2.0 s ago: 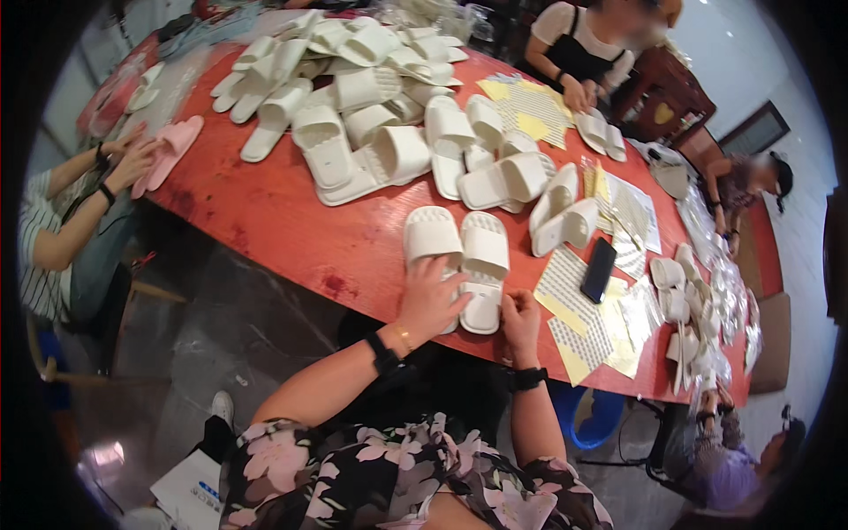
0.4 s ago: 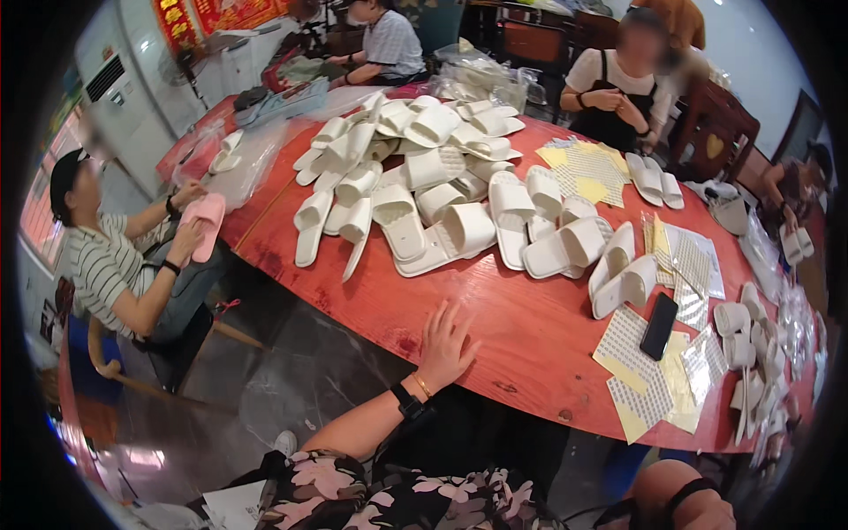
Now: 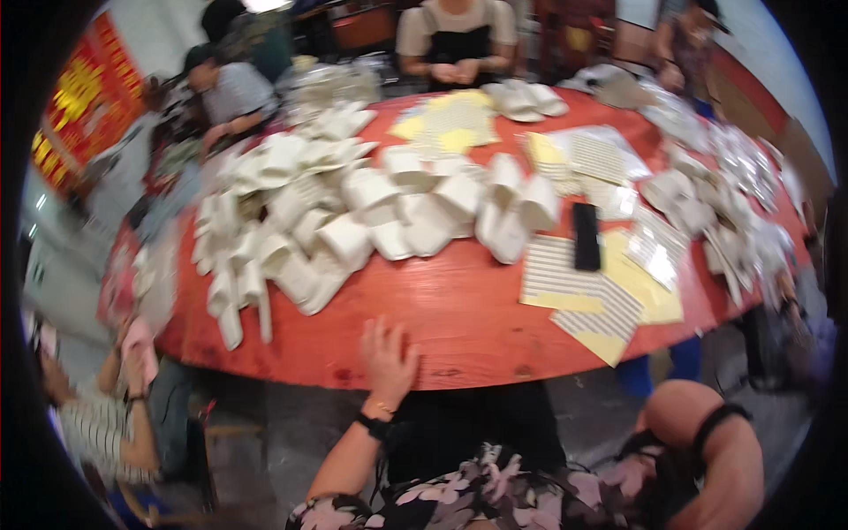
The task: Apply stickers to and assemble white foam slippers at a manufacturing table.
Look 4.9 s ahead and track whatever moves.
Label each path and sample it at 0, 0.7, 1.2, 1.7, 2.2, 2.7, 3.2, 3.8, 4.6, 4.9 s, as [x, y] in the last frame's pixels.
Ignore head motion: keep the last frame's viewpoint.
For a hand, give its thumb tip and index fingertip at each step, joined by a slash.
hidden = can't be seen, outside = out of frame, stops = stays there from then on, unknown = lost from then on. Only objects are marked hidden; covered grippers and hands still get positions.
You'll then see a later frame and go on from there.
white foam slipper: hidden [727, 260] [727, 260] [733, 266] [711, 223] [507, 318] [384, 358] [381, 343] [418, 337] [414, 333]
white foam slipper: hidden [733, 256] [737, 256] [748, 249] [785, 164] [557, 230] [449, 349] [464, 341] [472, 314] [466, 314]

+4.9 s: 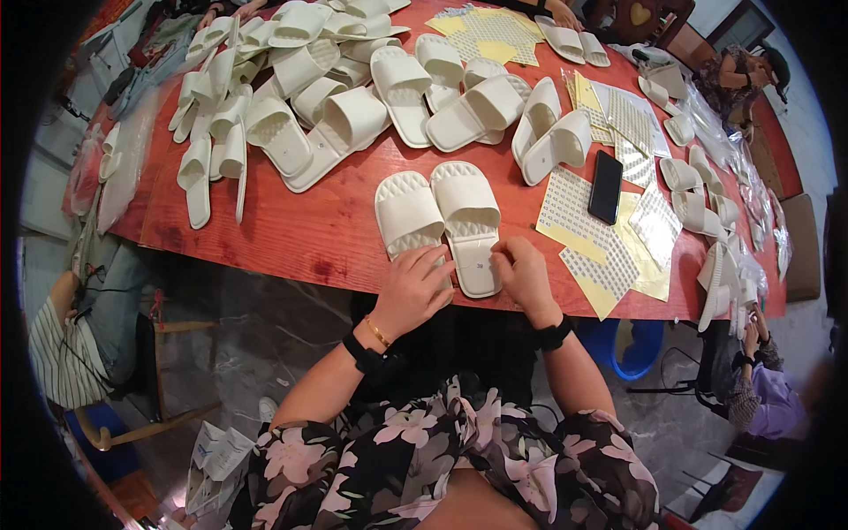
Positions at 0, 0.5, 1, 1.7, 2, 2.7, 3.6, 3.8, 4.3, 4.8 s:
small size sticker: [478, 265] hidden hidden [484, 258] [483, 257] [603, 283] [672, 321] [670, 319] hidden hidden
left hand: [447, 289]/[447, 259] [461, 290]/[463, 254] [460, 290]/[463, 252] [460, 288]/[463, 253] [459, 288]/[462, 253] [446, 286]/[451, 251] [439, 248]/[447, 237] [434, 250]/[441, 238] [426, 251]/[427, 242] [403, 262]/[403, 254]
right hand: [496, 255]/[499, 248] [485, 271]/[486, 261] [483, 265]/[487, 262] [485, 266]/[489, 262] [484, 265]/[488, 260] [603, 288]/[601, 290] [670, 317]/[672, 321] [680, 318]/[679, 321] [619, 284]/[619, 280] [594, 273]/[593, 269]

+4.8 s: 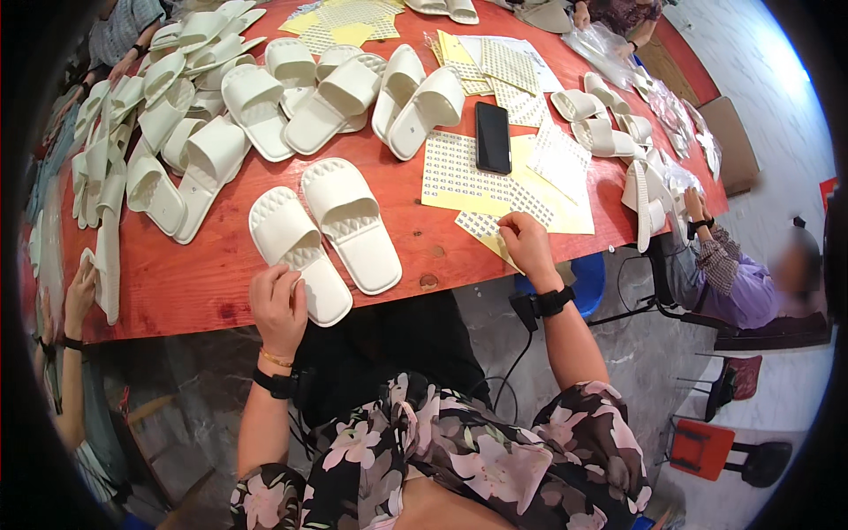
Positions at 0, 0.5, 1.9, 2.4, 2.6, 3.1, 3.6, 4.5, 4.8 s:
small size sticker: hidden hidden hidden hidden hidden [439, 204] [443, 203] [364, 248] [359, 247]
left hand: [297, 281]/[294, 273] [309, 291]/[302, 278] [315, 289]/[308, 277] stops
right hand: [504, 228]/[502, 225] [443, 200]/[445, 195] [446, 204]/[448, 192] [448, 203]/[450, 194] [448, 206]/[449, 196] [449, 205]/[449, 192] [450, 206]/[454, 197] [384, 246]/[386, 237] [385, 233]/[392, 226]

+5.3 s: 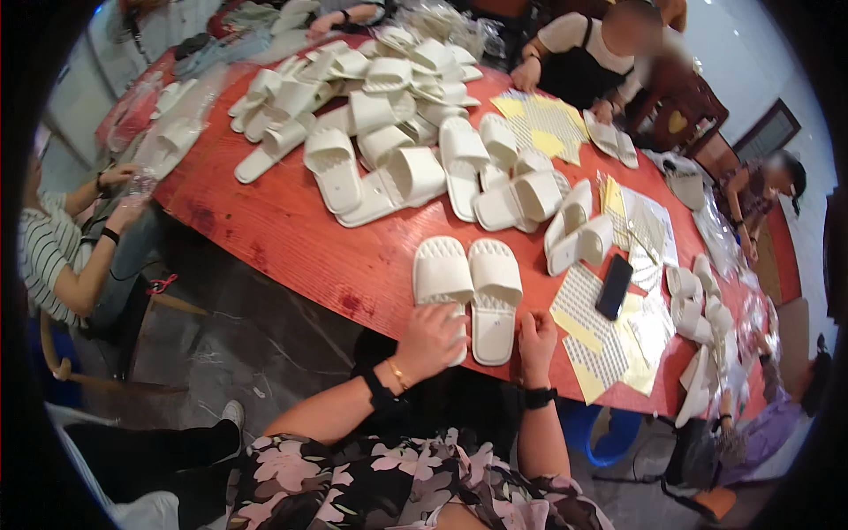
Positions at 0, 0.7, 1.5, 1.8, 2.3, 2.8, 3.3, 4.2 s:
white foam slipper: [441, 294] [390, 276] hidden hidden hidden hidden hidden hidden
white foam slipper: [494, 297] [443, 287] hidden hidden hidden hidden hidden hidden
white foam slipper: hidden hidden hidden [698, 388] [698, 388] [698, 388] [728, 375] [472, 271]
white foam slipper: hidden hidden hidden [717, 388] [717, 388] [717, 388] [743, 372] [547, 259]
left hand: [466, 340]/[465, 317] [448, 306]/[423, 267] [365, 503]/outside [435, 315]/[437, 275] [426, 321]/[422, 294] [439, 326]/[433, 300] [426, 320]/[425, 293] [440, 295]/[435, 272]
right hand: [526, 315]/[525, 317] [528, 311]/[527, 315] [519, 314]/[517, 316] [575, 325]/[568, 327] [668, 401]/[664, 407] [684, 405]/[687, 406] [742, 363]/[750, 359] [580, 307]/[579, 307]

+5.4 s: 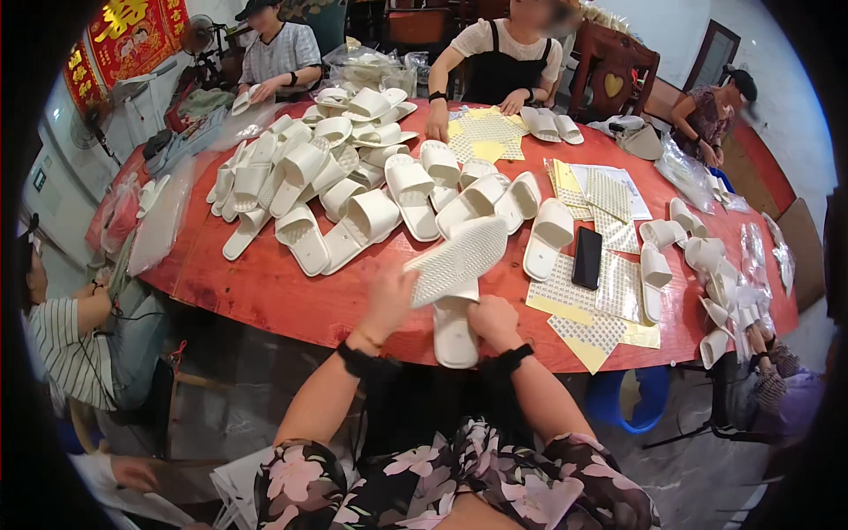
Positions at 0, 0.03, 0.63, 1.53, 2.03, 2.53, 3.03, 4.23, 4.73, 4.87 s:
white foam slipper: [454, 261] [444, 264] [413, 273] [422, 303] [420, 300] [419, 296] [420, 303] [418, 295] stops
white foam slipper: [456, 315] [458, 319] [474, 316] [469, 295] stops
small size sticker: hidden hidden hidden [438, 327] [437, 332] [435, 331] [493, 324] hidden hidden hidden
left hand: [414, 275]/[412, 268] [402, 278]/[400, 270] [397, 317]/[398, 286] [414, 337]/[398, 310] [439, 354]/[425, 325] [438, 353]/[425, 325] [441, 355]/[426, 326] [456, 348]/[452, 324] [474, 353]/[473, 328] [475, 353]/[474, 328]
right hand: [471, 304]/[479, 309] [476, 307]/[481, 311] [495, 319]/[501, 324] [496, 298]/[501, 298] [441, 337]/[441, 331] [439, 336]/[440, 330] [497, 325]/[498, 324] stops

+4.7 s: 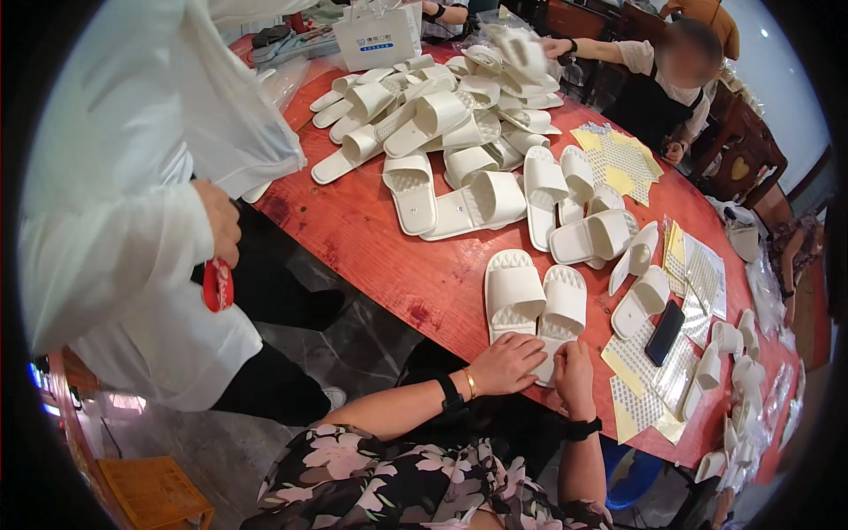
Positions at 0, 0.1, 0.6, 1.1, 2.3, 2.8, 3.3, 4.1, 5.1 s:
small size sticker: hidden hidden [577, 380] [674, 463] hidden hidden hidden hidden hidden
left hand: [534, 378]/[545, 355] [534, 379]/[546, 356] [521, 372]/[533, 349] [518, 368]/[533, 347] [513, 364]/[527, 343] [528, 378]/[538, 356] [518, 370]/[531, 349] [529, 378]/[540, 357] [531, 375]/[542, 354]
right hand: [559, 357]/[563, 354] [560, 358]/[564, 355] [578, 382]/[580, 381] [672, 464]/[673, 465] [671, 457]/[671, 456] [677, 460]/[671, 462] [659, 437]/[661, 434] [630, 425]/[632, 424] [633, 421]/[634, 418]

